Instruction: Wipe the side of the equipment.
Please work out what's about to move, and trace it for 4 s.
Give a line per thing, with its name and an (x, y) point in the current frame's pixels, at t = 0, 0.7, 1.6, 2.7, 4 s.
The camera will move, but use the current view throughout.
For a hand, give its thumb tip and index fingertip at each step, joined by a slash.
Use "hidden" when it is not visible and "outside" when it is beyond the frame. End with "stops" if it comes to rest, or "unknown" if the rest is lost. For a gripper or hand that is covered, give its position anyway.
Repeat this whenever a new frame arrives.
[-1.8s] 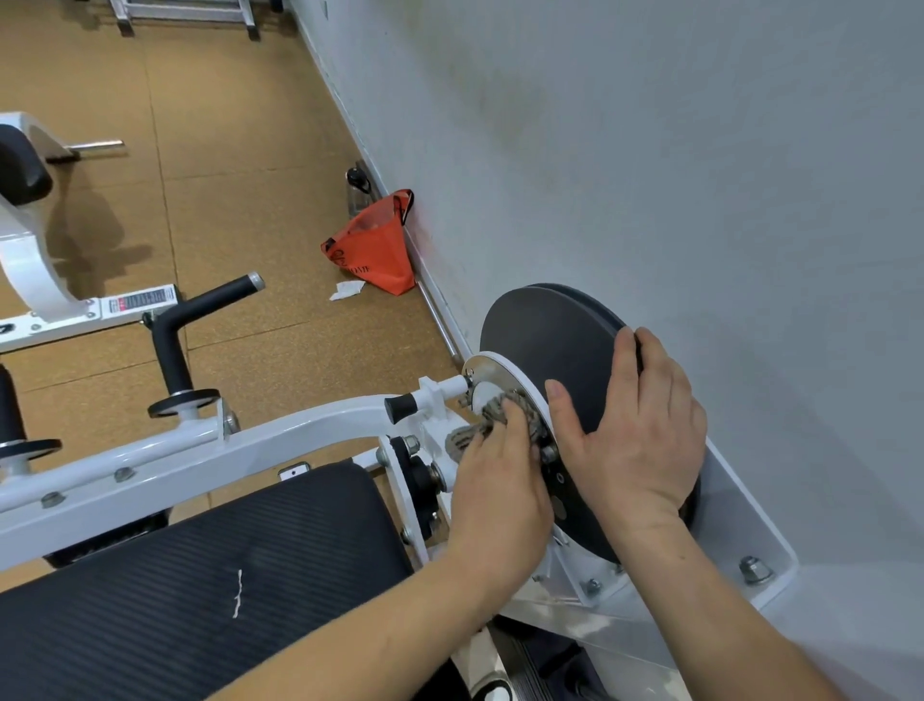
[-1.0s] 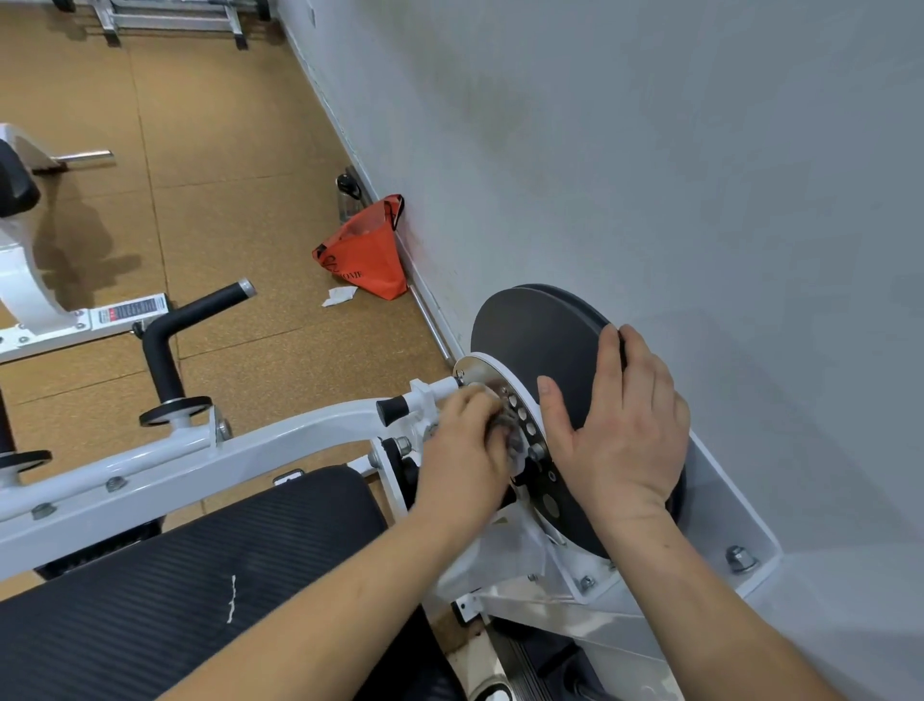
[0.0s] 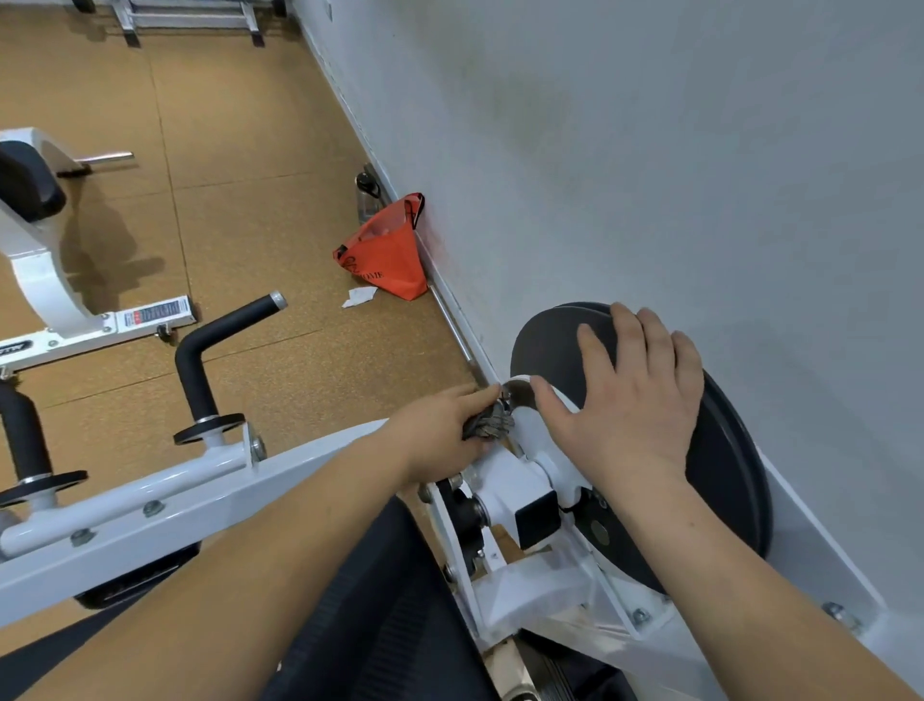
grey striped cleaning cloth: (491, 419) (496, 403) (495, 413) (497, 410) (457, 535)
left hand: (488, 437)/(502, 377) (501, 413)/(483, 400) (493, 426)/(495, 376) (494, 418)/(491, 381) (446, 545)/(424, 492)
right hand: (547, 376)/(598, 332) (560, 366)/(591, 353) (561, 363)/(587, 363) (560, 365)/(585, 369) (511, 514)/(517, 488)

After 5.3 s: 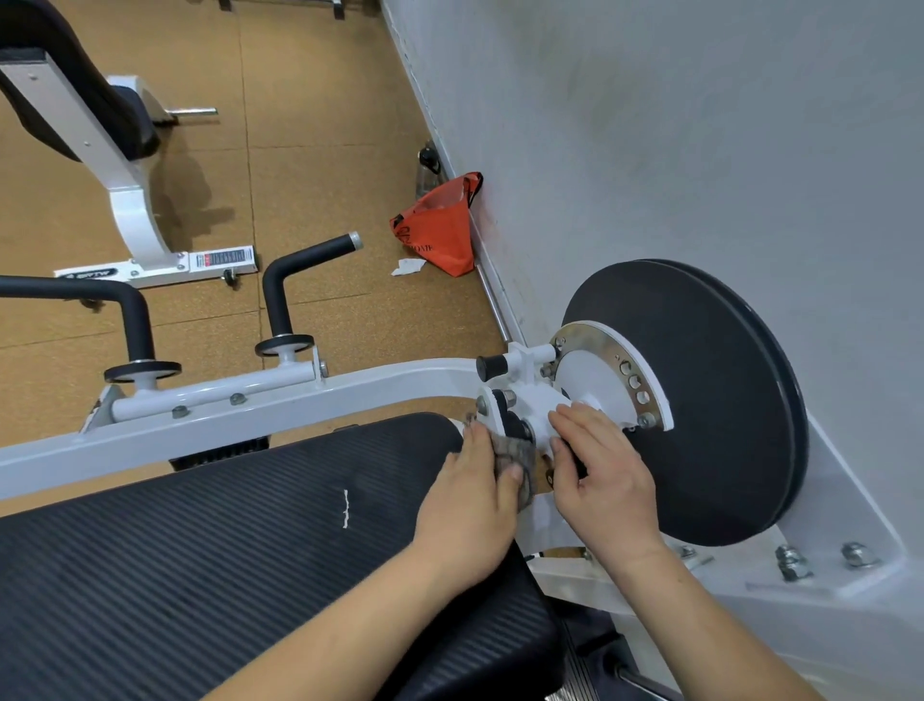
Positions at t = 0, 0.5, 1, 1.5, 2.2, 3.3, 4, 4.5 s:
grey striped cleaning cloth: (511, 455) (518, 450) (604, 399) (609, 422) (636, 561) (724, 639) (677, 646) (656, 632)
left hand: (514, 464)/(501, 435) (512, 462)/(512, 409) (599, 415)/(594, 399) (595, 416)/(584, 415) (613, 586)/(634, 573) (714, 661)/(717, 607) (668, 668)/(666, 615) (638, 631)/(645, 605)
right hand: (568, 440)/(559, 416) (562, 444)/(553, 416) (711, 385)/(761, 336) (694, 400)/(779, 348) (659, 532)/(635, 526) (744, 691)/(725, 663) outside/(699, 678) (712, 681)/(697, 658)

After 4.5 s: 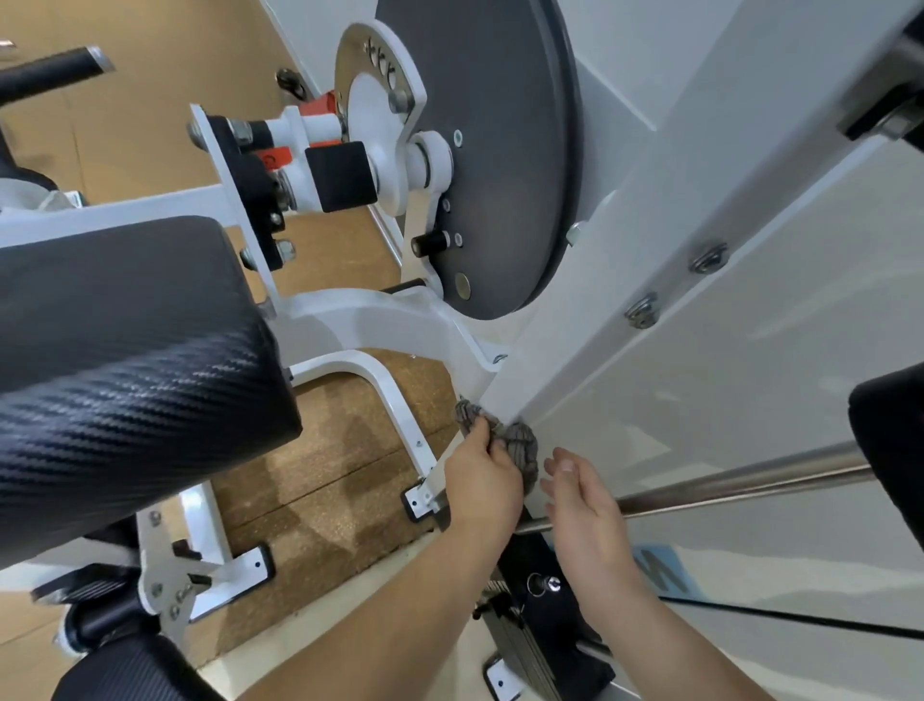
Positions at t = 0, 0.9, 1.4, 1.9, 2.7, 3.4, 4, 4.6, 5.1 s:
grey striped cleaning cloth: (510, 438) (478, 381) (486, 380) (481, 373) (463, 385) (458, 393) (450, 404) (450, 395) (455, 395)
left hand: (489, 439)/(498, 415) (465, 404)/(461, 357) (476, 383)/(461, 353) (491, 401)/(473, 362) (462, 415)/(467, 396) (453, 406)/(450, 377) (437, 409)/(446, 394) (449, 412)/(453, 383) (460, 406)/(438, 366)
right hand: (561, 460)/(547, 445) (544, 400)/(520, 420) (547, 395)/(516, 402) (547, 392)/(518, 403) (540, 400)/(513, 416) (528, 420)/(515, 425) (495, 445)/(522, 423) stops

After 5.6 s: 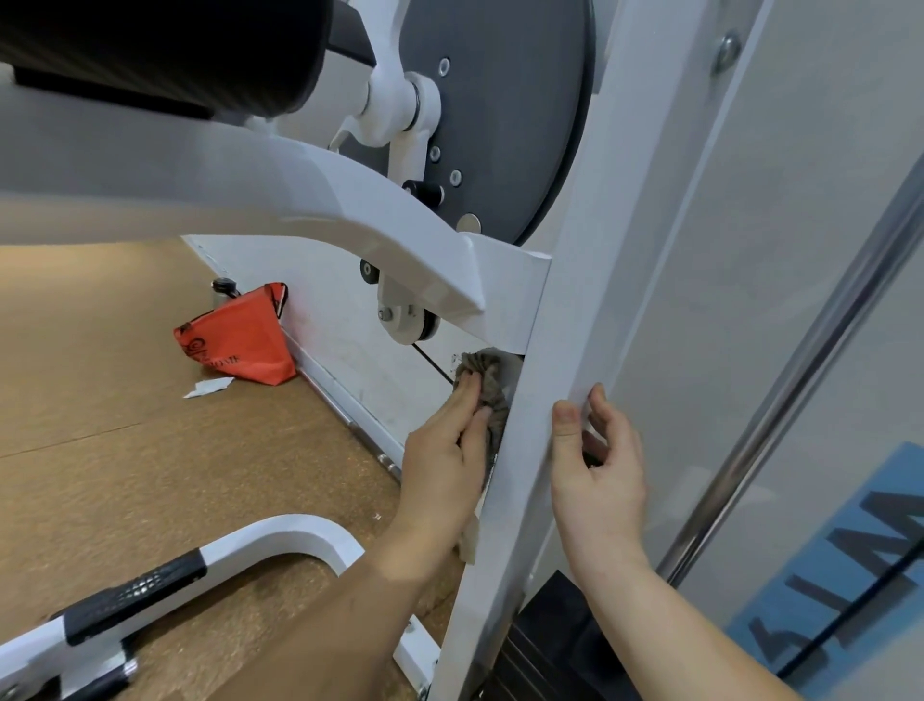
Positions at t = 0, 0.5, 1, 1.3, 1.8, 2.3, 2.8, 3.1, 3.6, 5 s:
grey striped cleaning cloth: (488, 383) (487, 378) (471, 412) (475, 413) (525, 412) (519, 451) (554, 489) (586, 375) (581, 360) (557, 458)
left hand: (485, 413)/(479, 369) (492, 422)/(485, 376) (485, 422)/(486, 396) (482, 448)/(483, 404) (540, 461)/(537, 401) (529, 486)/(524, 427) (516, 493)/(548, 424) (473, 485)/(484, 435) (510, 533)/(511, 469) (500, 548)/(498, 492)
right hand: (567, 408)/(593, 385) (570, 412)/(592, 387) (567, 409)/(591, 383) (568, 408)/(592, 384) (596, 408)/(597, 385) (601, 453)/(584, 437) (570, 446)/(575, 455) (601, 364)/(626, 333) (563, 341)/(620, 314) (529, 458)/(596, 398)

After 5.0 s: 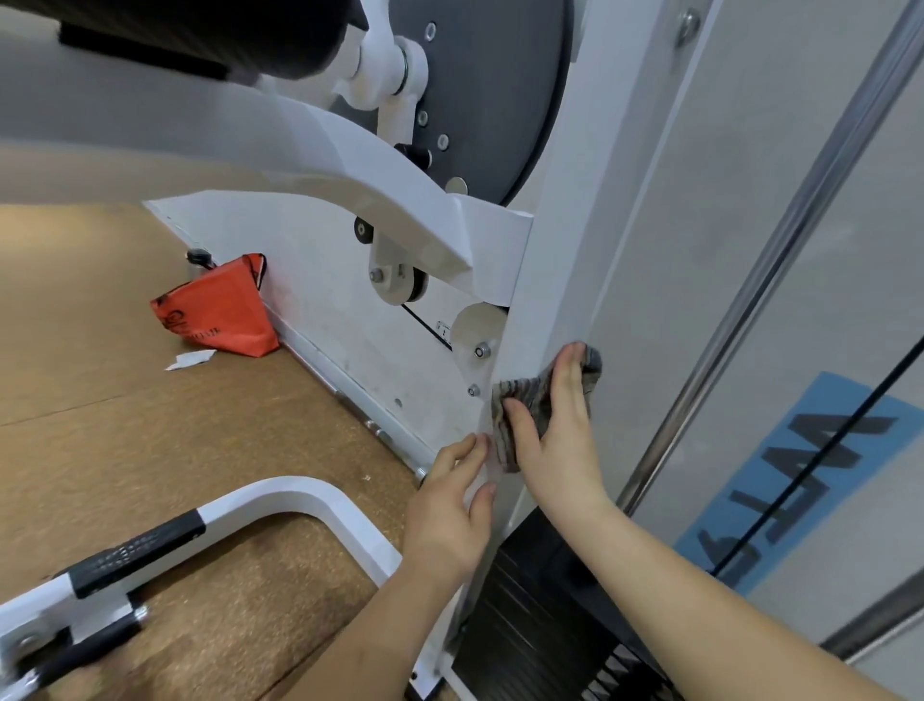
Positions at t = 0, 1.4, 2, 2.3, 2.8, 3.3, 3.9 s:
grey striped cleaning cloth: (537, 400) (509, 488) (503, 476) (502, 480) (492, 533) (451, 508) (473, 523)
left hand: (487, 483)/(485, 433) (452, 505)/(474, 444) (442, 509)/(473, 444) (441, 511)/(475, 447) (487, 506)/(473, 464) (432, 483)/(426, 473) (458, 518)/(448, 490)
right hand: (512, 402)/(572, 346) (488, 486)/(524, 462) (492, 467)/(527, 446) (489, 477)/(524, 453) (500, 482)/(475, 505) (513, 563)/(516, 565) (502, 538)/(518, 556)

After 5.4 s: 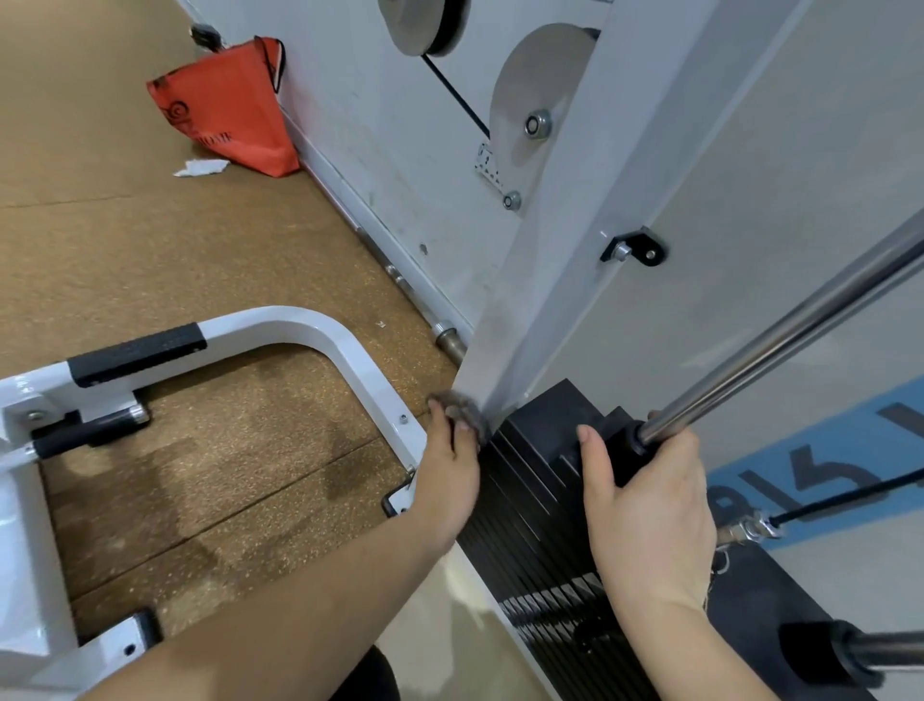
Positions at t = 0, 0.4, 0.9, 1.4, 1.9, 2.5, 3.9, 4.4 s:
grey striped cleaning cloth: (461, 412) (461, 383) (471, 373) (455, 400) (452, 426) (440, 456) (420, 499) (402, 488)
left hand: (462, 418)/(433, 391) (465, 377)/(433, 363) (492, 384)/(450, 353) (472, 424)/(447, 382) (454, 429)/(431, 399) (449, 467)/(430, 435) (425, 505)/(417, 477) (410, 501)/(400, 473)
right hand: (585, 428)/(635, 448) (588, 430)/(637, 450) (586, 430)/(640, 452) (585, 428)/(636, 450) (520, 500)/(610, 443) (486, 592)/(472, 552) (441, 593)/(442, 584) (442, 587)/(446, 582)

